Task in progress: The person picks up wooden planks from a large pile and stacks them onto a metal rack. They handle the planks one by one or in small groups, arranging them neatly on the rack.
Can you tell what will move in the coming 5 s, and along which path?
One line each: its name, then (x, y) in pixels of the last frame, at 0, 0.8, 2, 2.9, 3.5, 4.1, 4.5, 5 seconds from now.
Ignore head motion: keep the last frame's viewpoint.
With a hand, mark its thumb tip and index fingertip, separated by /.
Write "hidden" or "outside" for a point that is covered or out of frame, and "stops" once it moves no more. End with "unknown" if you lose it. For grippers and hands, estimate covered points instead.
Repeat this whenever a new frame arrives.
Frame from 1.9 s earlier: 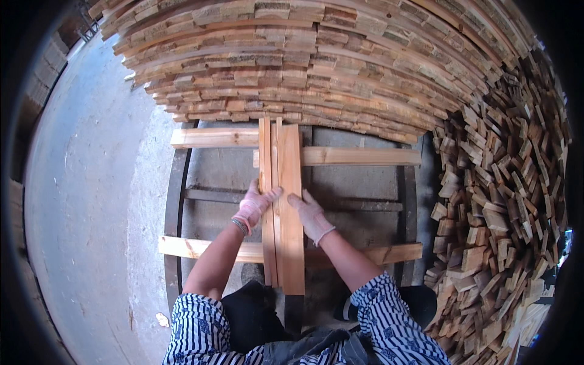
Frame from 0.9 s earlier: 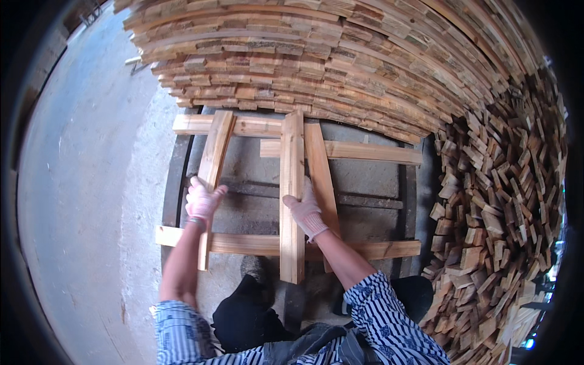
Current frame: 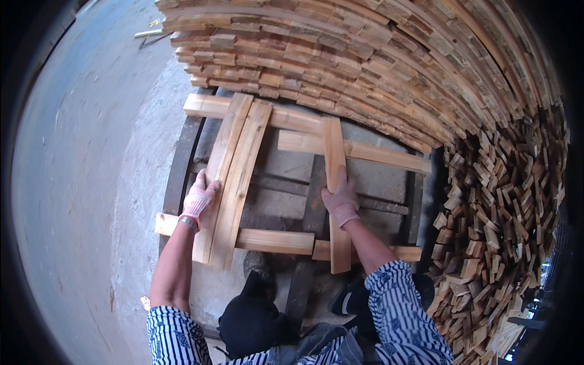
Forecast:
pale wooden plank: (219, 175) (212, 174) (186, 158) hidden hidden hidden hidden hidden
knotty pale wooden plank: (238, 182) (232, 182) (204, 163) hidden hidden hidden hidden hidden
reddish wooden plank: (338, 193) (254, 182) (225, 164) hidden hidden hidden hidden hidden
pale plank with dark mark: hidden hidden hidden (497, 361) outside (496, 348) stops
left hand: (217, 181)/(202, 171) (212, 183)/(197, 176) (180, 161)/(180, 155) (298, 191)/(292, 172) (432, 346)/(446, 346) (422, 333)/(435, 328) (419, 324)/(434, 319) (418, 322)/(431, 315)
right hand: (321, 191)/(341, 168) (232, 190)/(266, 182) (200, 176)/(212, 170) unknown

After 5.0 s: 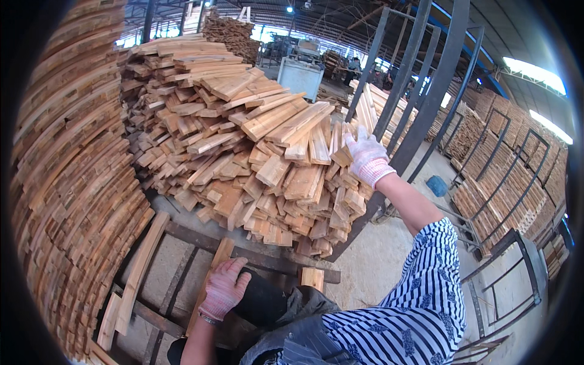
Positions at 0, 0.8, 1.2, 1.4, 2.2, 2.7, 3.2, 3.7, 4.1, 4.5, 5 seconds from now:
pale plank with dark mark: (340, 143) (343, 172) (321, 211) (301, 221) (123, 258) (158, 303) (131, 343) outside outside outside outside
small bunch of tan planks: (355, 137) (367, 184) (358, 210) (342, 213) (147, 237) (166, 278) (148, 290) (163, 300) (144, 340) outside (144, 359)
left hand: (248, 276)/(244, 262) (333, 168)/(339, 164) (323, 248)/(316, 230) (315, 250)/(297, 233) (170, 323)/(133, 305) (179, 327)/(168, 314) (118, 337)/(109, 346) outside outside outside outside
right hand: (359, 163)/(351, 140) (372, 177)/(351, 182) (351, 228)/(337, 228) (331, 237)/(321, 234) (176, 319)/(163, 315) (189, 326)/(170, 312) (145, 302)/(140, 270) (166, 308)/(153, 283) (145, 341)/(137, 324) outside/(135, 358) outside/(122, 343)

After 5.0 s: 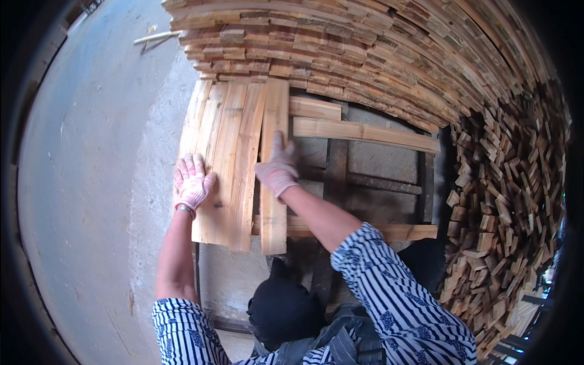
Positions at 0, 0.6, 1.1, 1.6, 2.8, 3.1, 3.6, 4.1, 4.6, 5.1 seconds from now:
small bunch of tan planks: (275, 166) (274, 163) (283, 172) hidden hidden hidden hidden hidden hidden (260, 154)
bunch of pale grained planks: (528, 283) (528, 283) (528, 283) (528, 283) (524, 290) (527, 297) (516, 337) (506, 330) (495, 323) (552, 262)
bunch of orange-tan planks: hidden hidden hidden (523, 326) (517, 325) (518, 331) (508, 339) (504, 344) (492, 349) (523, 326)
left hand: (213, 174)/(196, 156) (212, 171)/(194, 152) (208, 169)/(199, 152) (257, 152)/(251, 133) (506, 278)/(519, 281) (504, 293)/(515, 299) (491, 346)/(512, 319) (496, 343)/(494, 327) (477, 345)/(486, 313) (474, 345)/(511, 277)
right hand: (257, 164)/(281, 131) (263, 159)/(284, 140) (261, 160)/(276, 148) (466, 315)/(489, 307) (505, 308)/(509, 300) (501, 319)/(507, 312) outside/(488, 361) (500, 344)/(495, 333) (488, 349)/(487, 328) (490, 315)/(502, 281)

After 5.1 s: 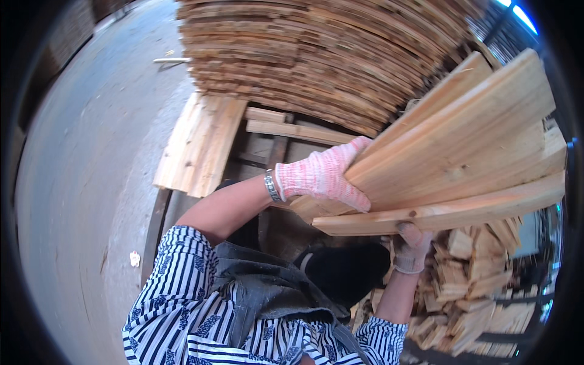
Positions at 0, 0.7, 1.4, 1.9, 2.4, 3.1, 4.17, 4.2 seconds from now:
bunch of pale grained planks: (438, 141) (185, 129) (274, 126) (275, 156) (261, 160) (262, 158) (216, 156) (213, 157)
bunch of orange-tan planks: (443, 210) (246, 131) (303, 133) (304, 165) (314, 171) (312, 168) (272, 159) (266, 160)
left hand: (359, 215)/(369, 153) (203, 161)/(198, 141) (280, 134)/(284, 134) (281, 148)/(281, 154) (268, 153)/(254, 148) (265, 162)/(265, 142) (224, 168)/(207, 149) (224, 169)/(208, 149)
right hand: (398, 218)/(409, 197) (221, 174)/(221, 154) (300, 145)/(294, 143) (304, 159)/(311, 163) (309, 172)/(329, 165) (303, 172)/(324, 157) (267, 156)/(275, 150) (262, 156)/(270, 151)

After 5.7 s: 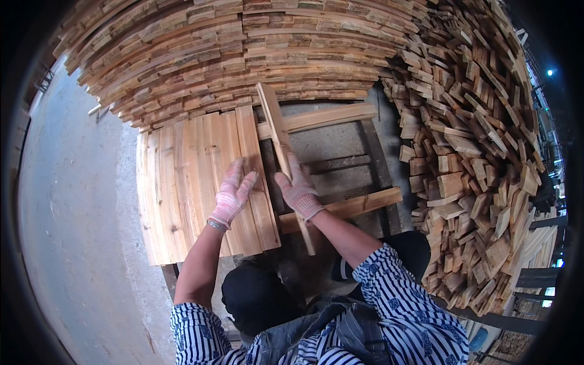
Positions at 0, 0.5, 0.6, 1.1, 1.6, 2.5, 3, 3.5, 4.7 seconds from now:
bunch of orange-tan planks: (285, 168) (278, 180) (272, 181) (265, 172) (266, 176) (275, 182) (275, 187) (274, 179) (311, 192)
left hand: (254, 178)/(244, 161) (249, 201)/(237, 178) (238, 202)/(227, 183) (137, 220)/(137, 225) (138, 222)/(144, 227) (139, 218)/(149, 224) (137, 221)/(144, 227) (162, 216)/(169, 216) (391, 253)/(401, 233)
right hand: (276, 175)/(289, 155) (273, 176)/(284, 165) (288, 168)/(299, 161) (258, 205)/(272, 186) (255, 209)/(271, 188) (302, 170)/(312, 166) (279, 172)/(288, 169) (259, 184)/(280, 167) (500, 276)/(520, 255)

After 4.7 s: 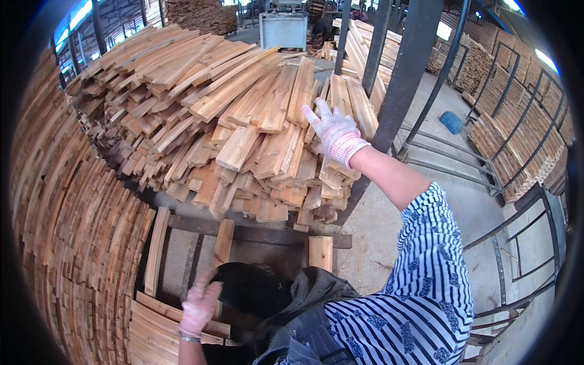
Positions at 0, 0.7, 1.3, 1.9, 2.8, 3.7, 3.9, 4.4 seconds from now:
few wide knotty planks: (278, 153) (283, 151) (247, 239) (147, 270) (169, 288) (183, 319) (179, 305) (180, 306)
left hand: (215, 286)/(208, 269) (286, 179)/(278, 149) (221, 345)/(202, 321) outside/(152, 360) (198, 334)/(176, 346) (200, 343)/(179, 348) (200, 342)/(177, 348) (204, 348)/(179, 352)
right hand: (326, 139)/(307, 108) (290, 211)/(287, 179) (257, 229)/(239, 229) (146, 316)/(135, 303) (173, 298)/(165, 271) (183, 329)/(168, 306) (179, 312)/(164, 294) (176, 319)/(167, 301)

